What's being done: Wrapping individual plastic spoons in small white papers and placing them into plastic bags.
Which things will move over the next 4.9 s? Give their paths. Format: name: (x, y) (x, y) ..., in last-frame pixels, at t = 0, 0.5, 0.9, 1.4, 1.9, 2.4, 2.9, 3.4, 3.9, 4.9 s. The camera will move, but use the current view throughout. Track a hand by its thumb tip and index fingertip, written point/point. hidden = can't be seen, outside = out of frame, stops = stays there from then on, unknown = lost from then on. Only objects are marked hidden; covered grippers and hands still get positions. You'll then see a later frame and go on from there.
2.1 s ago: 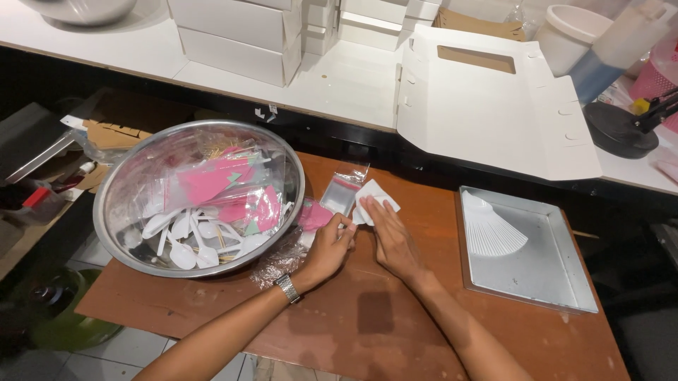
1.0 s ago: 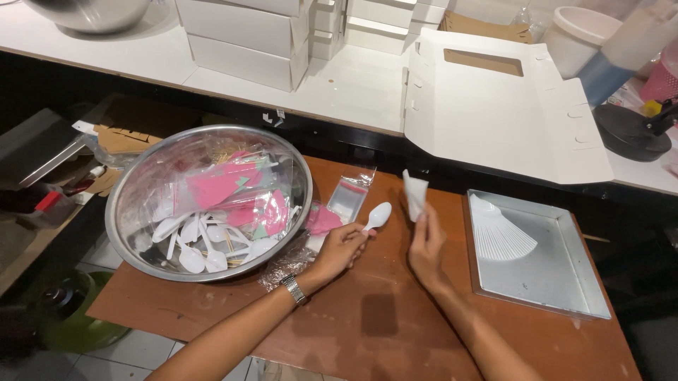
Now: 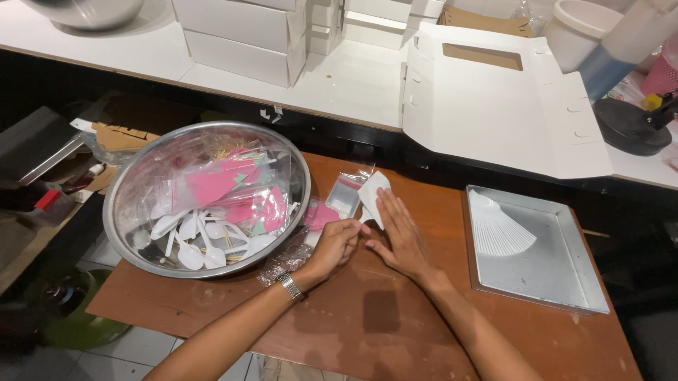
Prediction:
white paper tissue: (374, 195) (374, 206) (368, 202) (371, 200) (371, 201) (400, 196) (413, 193) (372, 211) (354, 215) (363, 218)
white plastic spoon: (363, 219) hidden hidden hidden (363, 227) (360, 209) (369, 210) (362, 226) (346, 209) (349, 223)
left hand: (358, 224)/(366, 233) (359, 233)/(361, 246) (354, 225)/(360, 236) (359, 222)/(355, 234) (360, 228)/(367, 241) (350, 221)/(361, 230) (363, 223)/(375, 220) (368, 225)/(368, 217) (361, 228)/(363, 214) (359, 226)/(358, 217)
right hand: (363, 240)/(374, 199) (354, 256)/(352, 224) (365, 239)/(358, 219) (364, 241)/(360, 216) (366, 244)/(369, 211) (410, 215)/(413, 193) (418, 203)/(424, 183) (383, 217)/(377, 207) (371, 237)/(372, 215) (374, 231)/(370, 219)

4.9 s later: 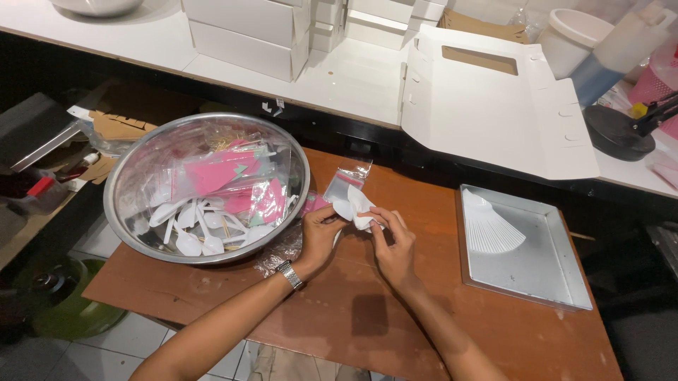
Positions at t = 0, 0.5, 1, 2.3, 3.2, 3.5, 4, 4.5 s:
white paper tissue: (360, 208) (362, 216) (391, 211) (392, 223) (381, 205) (381, 206) (412, 200) (372, 214)
white plastic spoon: (346, 214) (343, 201) (344, 202) (339, 201) (358, 239) (364, 223) (361, 218) (369, 203)
left hand: (356, 217)/(355, 208) (349, 205)/(347, 196) (352, 202)/(347, 197) (334, 196)/(339, 195) (370, 223)/(369, 225) (365, 222)/(367, 228) (358, 217)/(369, 220) (361, 217)/(362, 225)
right hand: (371, 221)/(367, 210) (369, 221)/(369, 210) (407, 206)/(402, 198) (399, 222)/(396, 215) (394, 222)/(377, 204) (393, 223)/(378, 203) (425, 203)/(420, 191) (380, 218)/(377, 206)

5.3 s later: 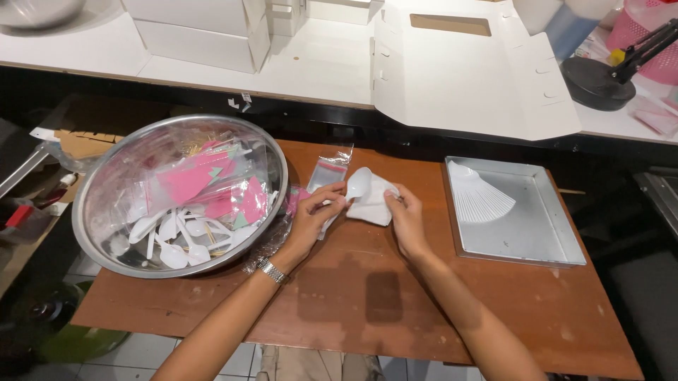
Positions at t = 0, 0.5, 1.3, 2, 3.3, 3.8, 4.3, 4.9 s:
white paper tissue: (374, 203) (342, 199) (362, 220) (369, 225) stops
white plastic spoon: (350, 195) (341, 186) (374, 189) (499, 181) (482, 177) (481, 177) (480, 174) hidden
left hand: (345, 200)/(349, 202) (339, 199)/(338, 199) (345, 201)/(358, 215) (355, 213)/(364, 225) (354, 217)/(363, 228) stops
right hand: (386, 192)/(379, 185) (355, 206)/(355, 207) (361, 198)/(361, 191) (504, 188)/(501, 177) (483, 178)/(479, 174) (482, 179)/(478, 176) (482, 170)/(476, 173) (476, 172)/(470, 172)

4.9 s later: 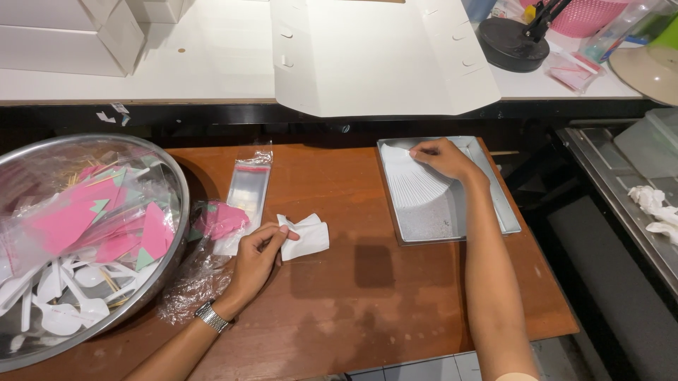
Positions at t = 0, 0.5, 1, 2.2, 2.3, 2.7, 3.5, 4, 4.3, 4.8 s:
right hand: (410, 154)/(405, 154) (407, 155)/(403, 157) (402, 156)/(400, 160) (393, 163)/(401, 159) stops

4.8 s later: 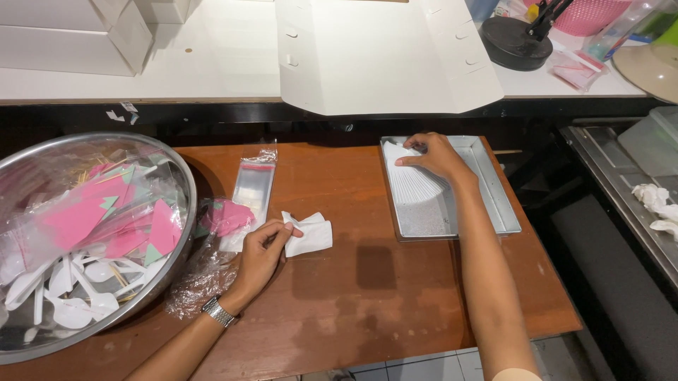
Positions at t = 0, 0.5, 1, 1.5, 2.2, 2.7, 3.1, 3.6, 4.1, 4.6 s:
white paper tissue: (308, 234) (307, 232) (297, 232) (335, 224) (327, 236) (327, 235) (342, 207) (320, 242) (327, 222) (295, 224)
white plastic spoon: hidden hidden hidden hidden hidden hidden (286, 185) (317, 218) (316, 241) hidden
left hand: (287, 225)/(299, 235) (298, 234)/(287, 205) (284, 234)/(273, 192) (264, 255)/(270, 251) (51, 288)/(64, 278) outside (279, 198)/(285, 223) (316, 250)/(325, 239) (314, 241)/(318, 261) (292, 228)/(298, 250)
right hand: (396, 165)/(403, 148) (374, 149)/(382, 153) (294, 236)/(290, 212) (332, 222)/(337, 220) (324, 234)/(324, 231) (325, 232)/(326, 229) (342, 201)/(350, 207) (315, 239)/(311, 220) (321, 221)/(338, 228) (295, 265)/(298, 213)

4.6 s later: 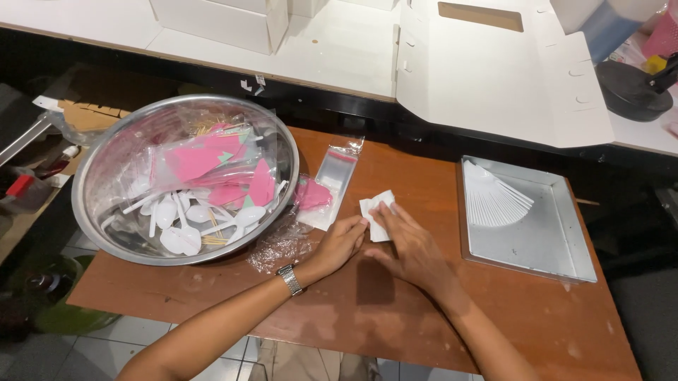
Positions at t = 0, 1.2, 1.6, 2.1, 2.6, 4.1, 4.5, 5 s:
white paper tissue: (377, 214) (374, 217) (373, 213) (449, 182) (391, 198) (394, 201) (390, 200) (374, 211)
white plastic spoon: hidden (365, 215) (368, 199) (363, 197) (377, 217) (376, 215) stops
left hand: (364, 219)/(365, 240) (361, 214)/(360, 238) (358, 210)/(357, 233) (358, 205)/(379, 212) (371, 222)/(383, 227) (369, 219)/(371, 227) (368, 220)/(374, 227) (364, 225)/(368, 235)
right hand: (367, 252)/(382, 205) (390, 228)/(372, 214) (384, 227)/(368, 209) (462, 200)/(457, 175) (404, 214)/(387, 194) (410, 215)/(390, 195) (406, 215)/(387, 196) (378, 235)/(356, 225)

